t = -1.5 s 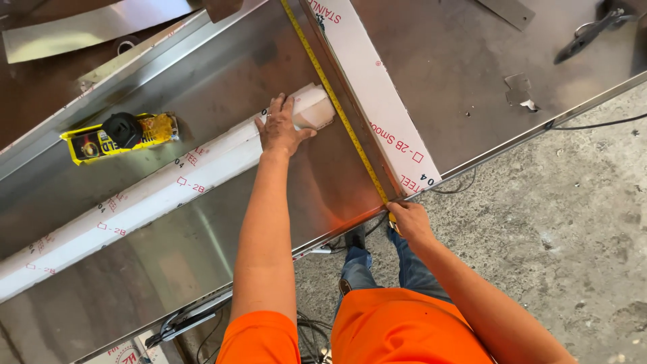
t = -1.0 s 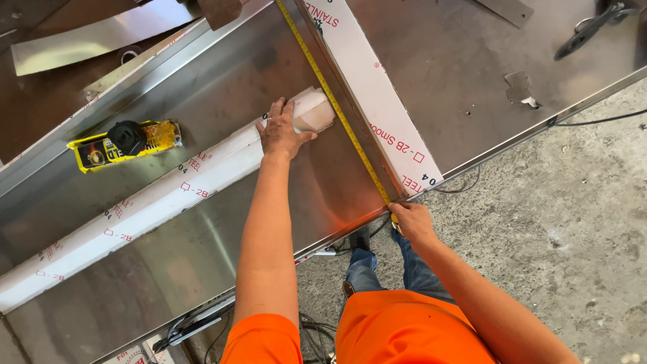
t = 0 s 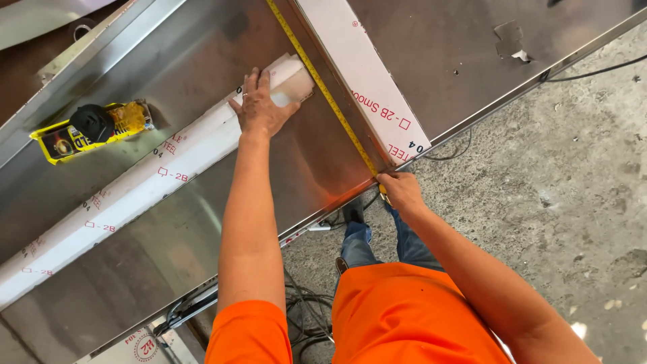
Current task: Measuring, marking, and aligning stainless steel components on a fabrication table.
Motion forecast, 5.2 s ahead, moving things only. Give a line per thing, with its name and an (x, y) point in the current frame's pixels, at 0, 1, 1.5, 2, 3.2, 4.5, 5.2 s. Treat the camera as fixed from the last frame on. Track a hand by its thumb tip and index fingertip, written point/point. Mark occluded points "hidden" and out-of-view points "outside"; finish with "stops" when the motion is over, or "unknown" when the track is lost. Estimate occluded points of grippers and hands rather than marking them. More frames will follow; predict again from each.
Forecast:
yellow tape measure: (384, 190) (384, 193) (385, 192) (384, 191) (385, 191) (449, 283) (445, 271)
left hand: (298, 110)/(267, 70) (317, 98)/(264, 70) (318, 98)/(264, 71) (317, 98)/(263, 71) (317, 99)/(264, 72) (333, 100)/(330, 110) (333, 95)/(338, 105)
right hand: (380, 175)/(378, 180) (379, 177)/(377, 183) (380, 176)/(379, 180) (380, 176)/(379, 181) (380, 176)/(379, 182) (447, 275)/(443, 273) (441, 264)/(440, 262)

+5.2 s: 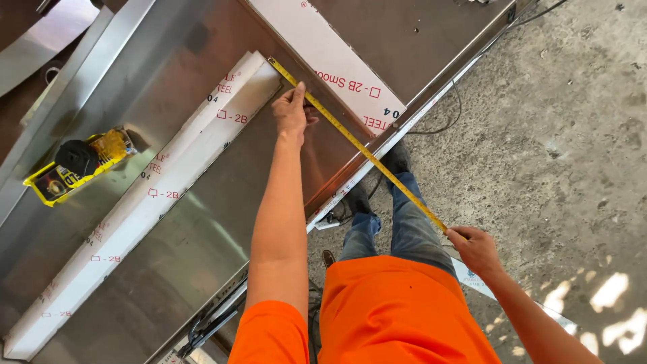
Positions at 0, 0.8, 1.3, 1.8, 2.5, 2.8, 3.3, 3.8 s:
yellow tape measure: (456, 239) (426, 221) (311, 302) outside outside outside outside outside
long ridged steel channel with white film: (145, 198) (145, 198) (145, 198) (145, 198) (133, 215) (133, 217) (132, 222) (128, 227)
left hand: (302, 82)/(310, 92) (340, 145)/(348, 154) (314, 312)/(293, 303) outside outside outside outside outside
right hand: (450, 232)/(449, 231) (419, 211)/(415, 212) (301, 287)/(302, 284) outside (91, 290)/(66, 266) (87, 296)/(68, 267) (85, 297)/(67, 273) (79, 302)/(62, 278)

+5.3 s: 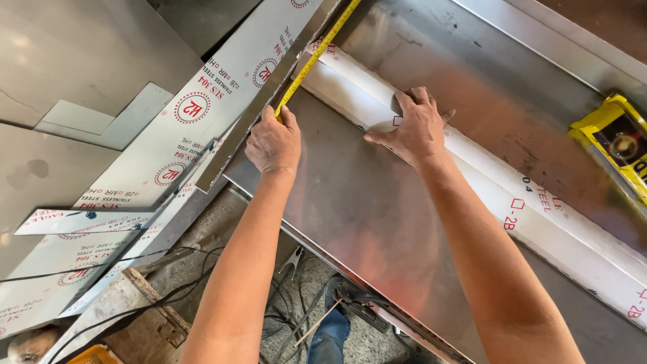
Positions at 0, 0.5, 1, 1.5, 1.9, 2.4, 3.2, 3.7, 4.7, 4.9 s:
yellow tape measure: (276, 121) (275, 120) (274, 121) (276, 125) (202, 231) (173, 237) (173, 234) (177, 233) (180, 240) (187, 259)
left hand: (284, 107)/(277, 123) (284, 107)/(276, 124) (284, 108)/(277, 125) (284, 110)/(278, 126) (212, 218)/(215, 226) (181, 221)/(179, 225) (181, 218)/(180, 225) (181, 218)/(180, 224) (184, 223)/(183, 232) (190, 246)/(194, 250)

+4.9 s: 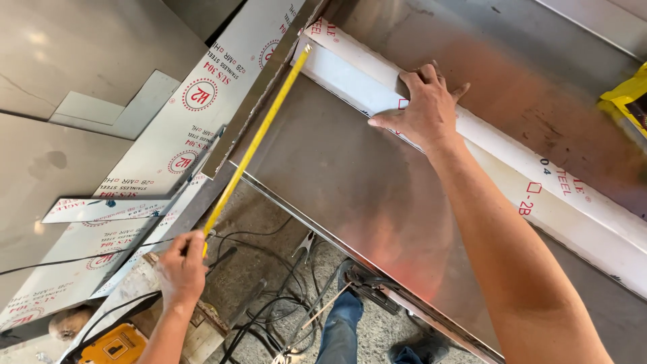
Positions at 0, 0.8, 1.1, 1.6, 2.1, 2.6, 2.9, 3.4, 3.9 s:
yellow tape measure: (197, 247) (217, 236) (242, 175) (281, 104) (278, 100) (280, 109) (259, 205) outside outside
long ridged steel channel with white film: (514, 168) (510, 167) (510, 168) (510, 171) (509, 169) (507, 169) (526, 181) stops
left hand: (198, 234)/(203, 237) (221, 219)/(226, 221) (247, 158)/(245, 169) (288, 90)/(283, 107) (284, 86)/(275, 102) (281, 94)/(279, 111) (257, 175)/(268, 185) (449, 357)/(458, 345) outside
right hand: (374, 125)/(400, 79) (372, 123)/(397, 87) (370, 123)/(396, 84) (370, 123)/(398, 80) (370, 124)/(398, 78) (369, 125)/(397, 79) (370, 127)/(402, 75) outside/(469, 348) outside

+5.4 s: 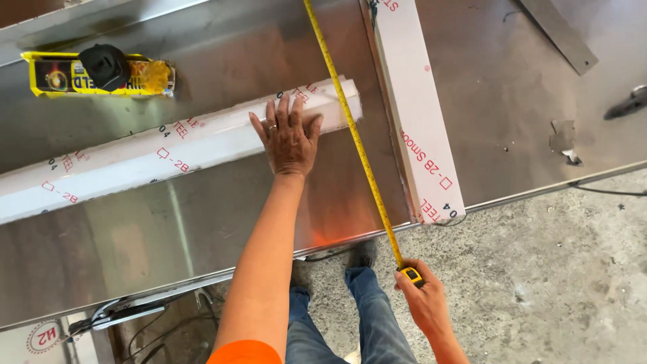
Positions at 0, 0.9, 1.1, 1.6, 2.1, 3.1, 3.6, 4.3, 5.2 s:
yellow tape measure: (410, 276) (404, 260) (402, 262) (398, 263) (418, 294) (485, 145) stops
long ridged steel channel with white film: (136, 162) (140, 162) (138, 161) (138, 159) (142, 155) (154, 145) (154, 145) (154, 145) (151, 149)
flat steel channel with white film: (411, 93) (411, 93) (411, 93) (411, 93) (411, 93) (407, 81) (387, 87) stops
left hand: (320, 120)/(297, 99) (321, 119)/(296, 99) (320, 119)/(295, 99) (331, 126)/(296, 98) (332, 126)/(297, 99) (331, 124)/(298, 99) (333, 124)/(298, 98) (332, 122)/(296, 97) (336, 135)/(325, 79)
right hand: (397, 273)/(399, 266) (393, 258)/(392, 252) (390, 259)/(390, 252) (386, 260)/(385, 254) (406, 294)/(417, 266) (398, 152)/(442, 95) (380, 156)/(422, 102) (376, 149)/(416, 89) (370, 129)/(409, 66)

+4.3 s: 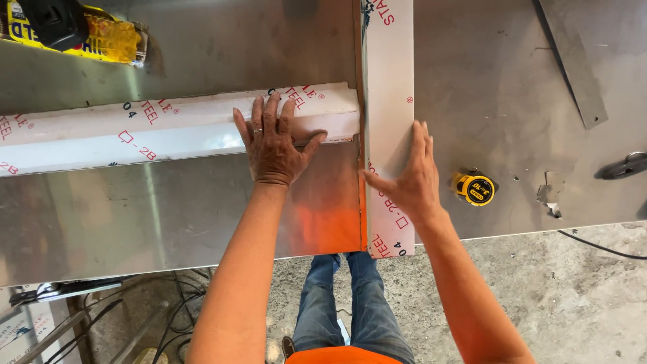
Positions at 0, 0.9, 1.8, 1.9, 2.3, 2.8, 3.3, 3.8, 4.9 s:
flat steel channel with white film: (389, 105) (389, 103) (391, 103) (391, 104) (389, 103) (390, 103) (390, 100) (389, 76) (390, 78)
left hand: (324, 134)/(288, 101) (326, 147)/(325, 83) (327, 130)/(317, 81) (328, 129)/(316, 81) (337, 129)/(355, 100) (346, 125)/(359, 110) (301, 138)/(258, 113) (293, 143)/(250, 113) (292, 140)/(248, 110)
right hand: (366, 173)/(422, 120) (364, 150)/(420, 91) (362, 151)/(422, 91) (362, 151)/(422, 91) (361, 150)/(420, 91) (361, 151)/(420, 91) (361, 149)/(421, 86) (370, 144)/(417, 87) (374, 148)/(420, 90)

